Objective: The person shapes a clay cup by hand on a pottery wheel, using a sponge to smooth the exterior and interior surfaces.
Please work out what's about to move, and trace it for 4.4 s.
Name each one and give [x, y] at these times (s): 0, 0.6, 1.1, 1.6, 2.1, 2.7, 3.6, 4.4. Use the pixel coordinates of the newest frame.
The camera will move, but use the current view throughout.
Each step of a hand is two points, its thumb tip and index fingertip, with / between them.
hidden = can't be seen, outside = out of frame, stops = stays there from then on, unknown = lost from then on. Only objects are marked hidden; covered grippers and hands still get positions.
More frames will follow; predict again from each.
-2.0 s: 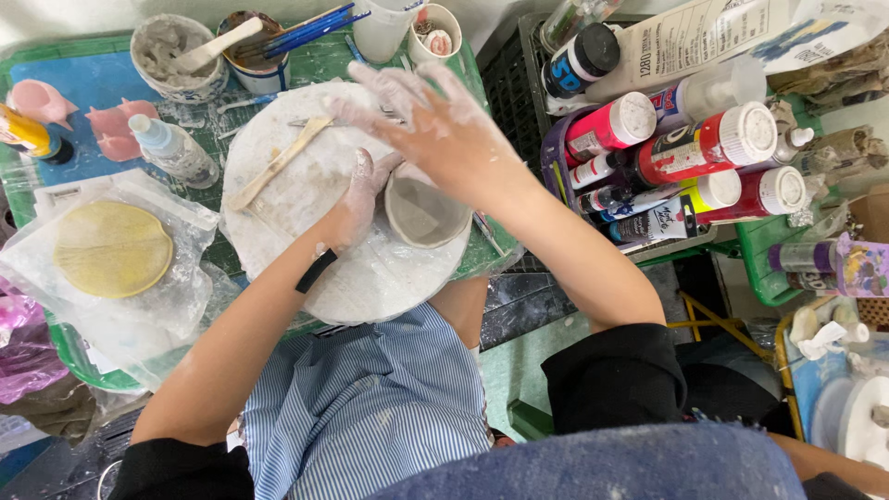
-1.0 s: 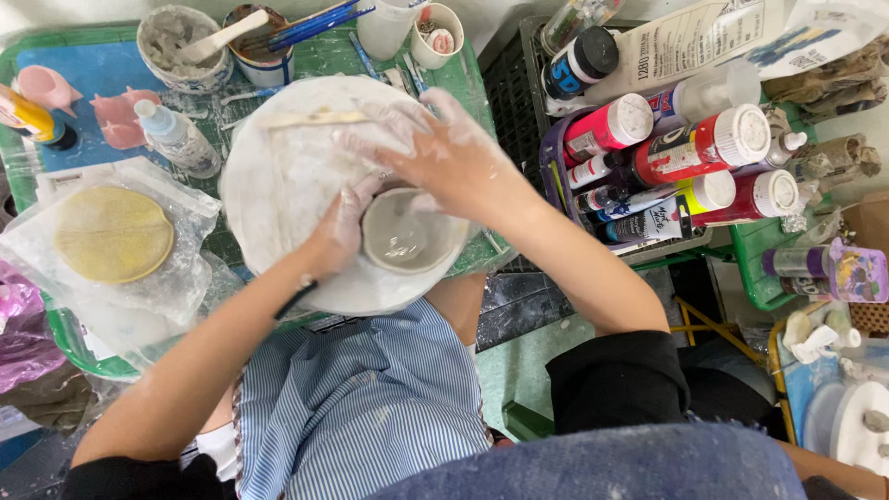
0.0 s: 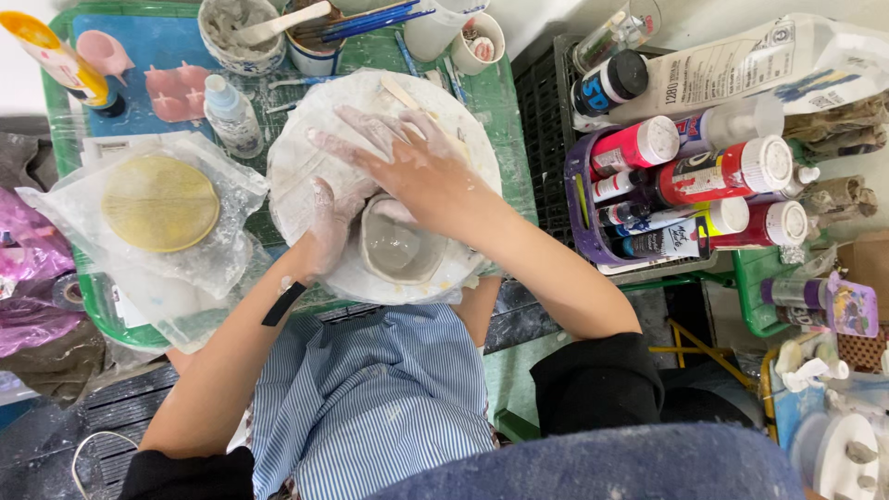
grey clay cup: [401, 239] [398, 238] [393, 239] [370, 224] [347, 200] [349, 204] [334, 172] [332, 164]
white round pottery wheel: [385, 186] [385, 186] [375, 186] [371, 188] [374, 194] [356, 194] stops
left hand: [319, 180]/[389, 184] [317, 180]/[381, 185] [291, 182]/[371, 173] [314, 198]/[339, 164] [275, 175]/[324, 150] [260, 168]/[313, 146] [236, 152]/[295, 111] [241, 150]/[301, 107]
right hand: [388, 213]/[330, 143] [408, 211]/[328, 144] [406, 218]/[332, 154] [406, 217]/[338, 145] [343, 141]/[251, 79] [298, 136]/[206, 116] [309, 104]/[215, 68] [345, 127]/[226, 57]

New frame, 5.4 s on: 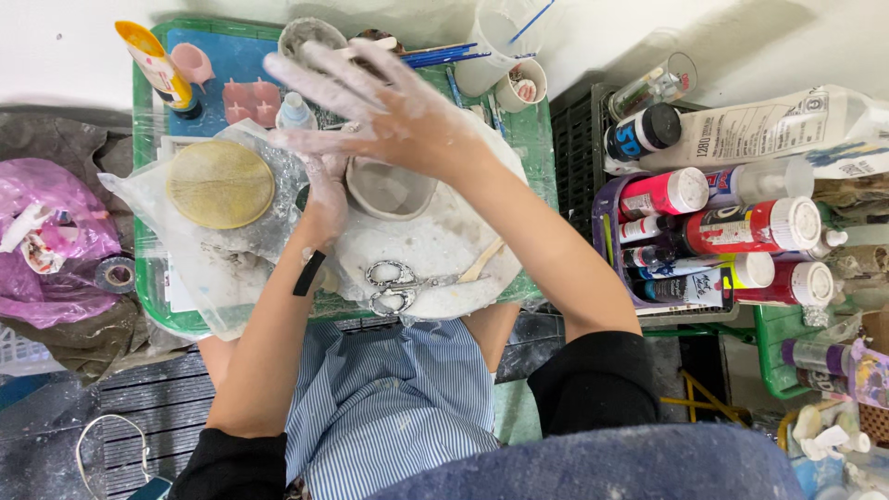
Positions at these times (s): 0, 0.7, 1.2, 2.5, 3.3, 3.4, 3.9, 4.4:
grey clay cup: [390, 183] [415, 236] [438, 221] [506, 292] [506, 268] stops
white round pottery wheel: [418, 207] [429, 212] [419, 200] [437, 219] stops
left hand: [305, 151]/[357, 122] [362, 248]/[365, 193] [400, 236]/[390, 200] [488, 338]/[501, 293] [484, 319]/[489, 295] [484, 316]/[488, 291] [503, 332]/[512, 260] [478, 247]/[495, 210]
right hand: [341, 125]/[285, 130] [505, 241]/[515, 199] [488, 248]/[496, 217] [587, 284]/[544, 236] [588, 256]/[541, 215] [587, 259]/[542, 216] [578, 272]/[526, 214] [597, 283]/[560, 228]

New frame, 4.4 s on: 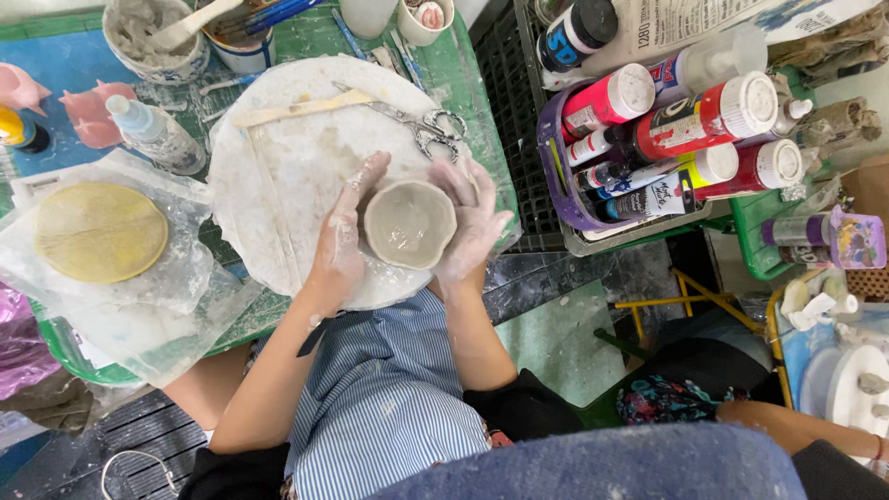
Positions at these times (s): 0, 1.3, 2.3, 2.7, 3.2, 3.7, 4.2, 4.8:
grey clay cup: [410, 224] [407, 242] [413, 257] [404, 249] [398, 267] [334, 164] [333, 173] [322, 177]
left hand: [348, 211]/[379, 161] [406, 278]/[354, 191] [405, 286]/[358, 205] [403, 285]/[337, 179] [405, 306]/[319, 189] [354, 224]/[233, 108] [292, 191]/[256, 131] [276, 197]/[260, 138]
right hand: [516, 215]/[471, 162] [479, 295]/[462, 203] [480, 173]/[409, 181] [448, 177]/[393, 179] [475, 188]/[400, 183] [466, 108]/[395, 79] [414, 140]/[353, 109] [398, 150]/[342, 102]

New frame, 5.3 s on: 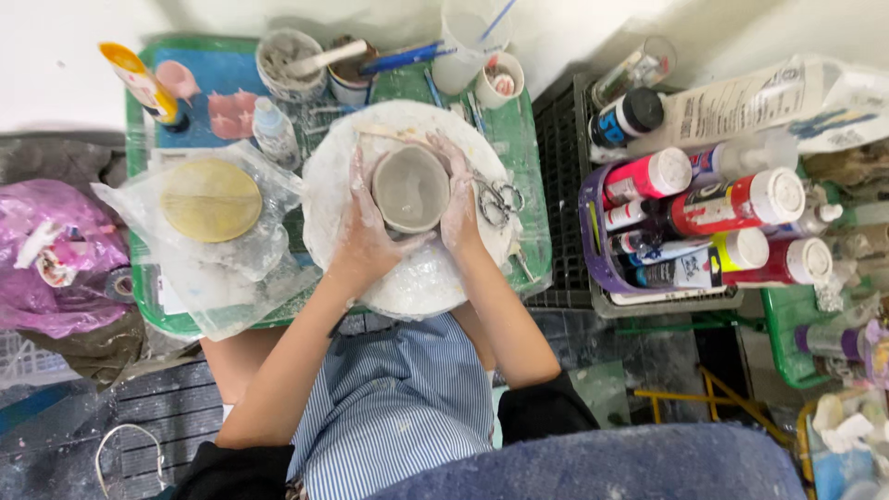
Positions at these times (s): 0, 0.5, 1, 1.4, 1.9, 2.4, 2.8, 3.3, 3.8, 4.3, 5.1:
grey clay cup: [411, 189] [408, 182] [406, 192] [447, 203] [663, 287] [452, 216] [454, 212] [460, 211] [441, 201] [460, 206] [460, 206]
round yellow sponge: [210, 199] [210, 199] [210, 199] [210, 199] [210, 199] [210, 199] [210, 199] [210, 199] [210, 199] [210, 199] [254, 256]
left hand: [433, 237]/[354, 152] [433, 234]/[362, 148] [423, 235]/[402, 189] [464, 252]/[435, 187] [683, 338]/[681, 279] [476, 265]/[434, 190] [465, 259]/[456, 216] [420, 223]/[440, 206] [398, 229]/[409, 192] [324, 243]/[264, 204] [219, 274]/[214, 227]
right hand: [465, 178]/[432, 135] [461, 148]/[438, 125] [460, 178]/[438, 143] [501, 180]/[478, 156] [717, 279]/[698, 260] [494, 209]/[483, 178] [499, 210]/[486, 189] [450, 258]/[465, 219] [468, 245]/[480, 218] [495, 251]/[521, 213] [319, 168]/[348, 99]

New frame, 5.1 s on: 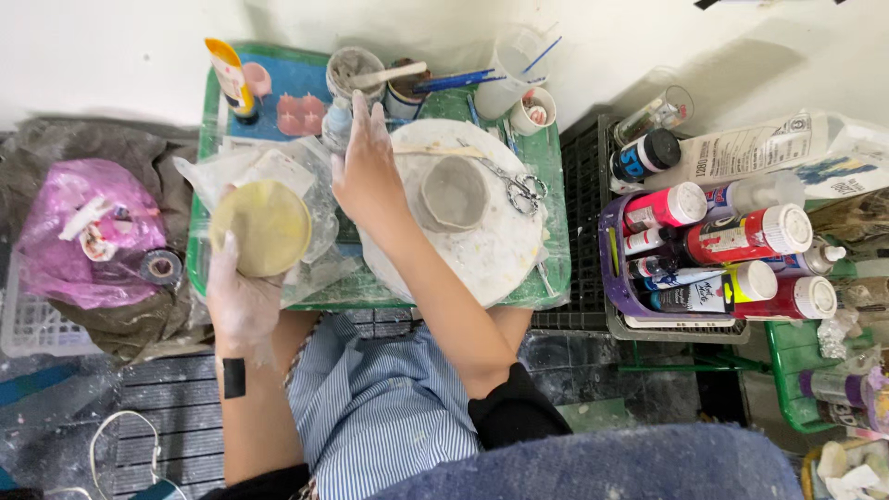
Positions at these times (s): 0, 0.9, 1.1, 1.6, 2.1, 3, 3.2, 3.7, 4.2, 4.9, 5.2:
round yellow sponge: [261, 228] [530, 47] [531, 47] [524, 65] [546, 33] hidden hidden hidden hidden [553, 28] [552, 32]
left hand: [228, 234]/[228, 193] [409, 234]/[401, 194] [400, 229]/[391, 189] [402, 233]/[391, 191] stops
right hand: [331, 148]/[363, 87] [540, 39]/[547, 20] [543, 42]/[548, 19] [521, 61]/[532, 47] [566, 13]/[565, 1] outside/[541, 30] outside/[542, 30] outside/[542, 34] outside/[541, 34] [557, 29]/outside [569, 10]/outside

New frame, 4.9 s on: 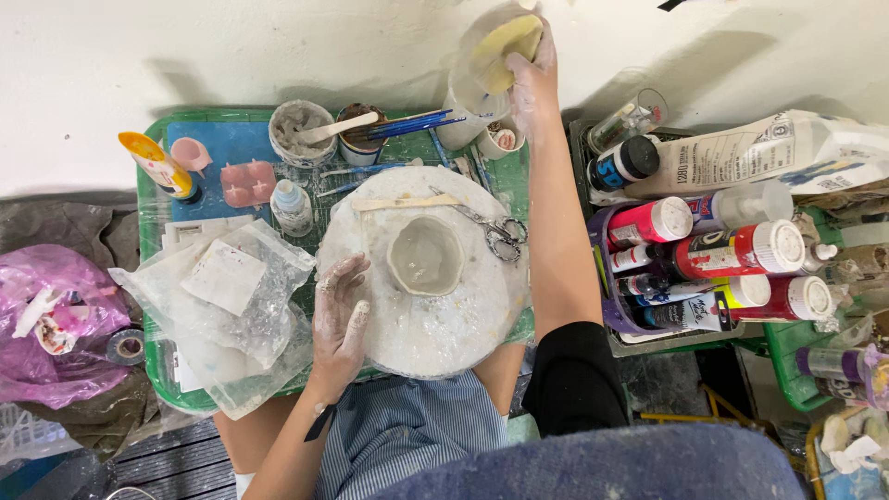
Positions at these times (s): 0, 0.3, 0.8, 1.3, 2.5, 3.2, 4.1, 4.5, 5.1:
grey clay cup: [424, 256] [424, 256] [424, 256] [424, 256] [424, 256] [405, 249] stops
round yellow sponge: [504, 50] [504, 54] [500, 53] [490, 55] [536, 67] [402, 304] [406, 305] [404, 302] [404, 331]
left hand: [366, 307]/[347, 263] [365, 308]/[347, 263] [368, 308]/[350, 263] [368, 308]/[352, 263] [369, 313]/[364, 276] [370, 303]/[383, 273] [389, 313]/[391, 288] [387, 312]/[387, 288] [375, 308]/[390, 280]
right hand: [508, 57]/[526, 12] [519, 36]/[537, 18] [514, 29]/[507, 31] [496, 18]/[489, 51] [533, 69]/[547, 43] [402, 318]/[404, 283] [402, 323]/[408, 292] [414, 314]/[408, 293] [416, 338]/[420, 336]

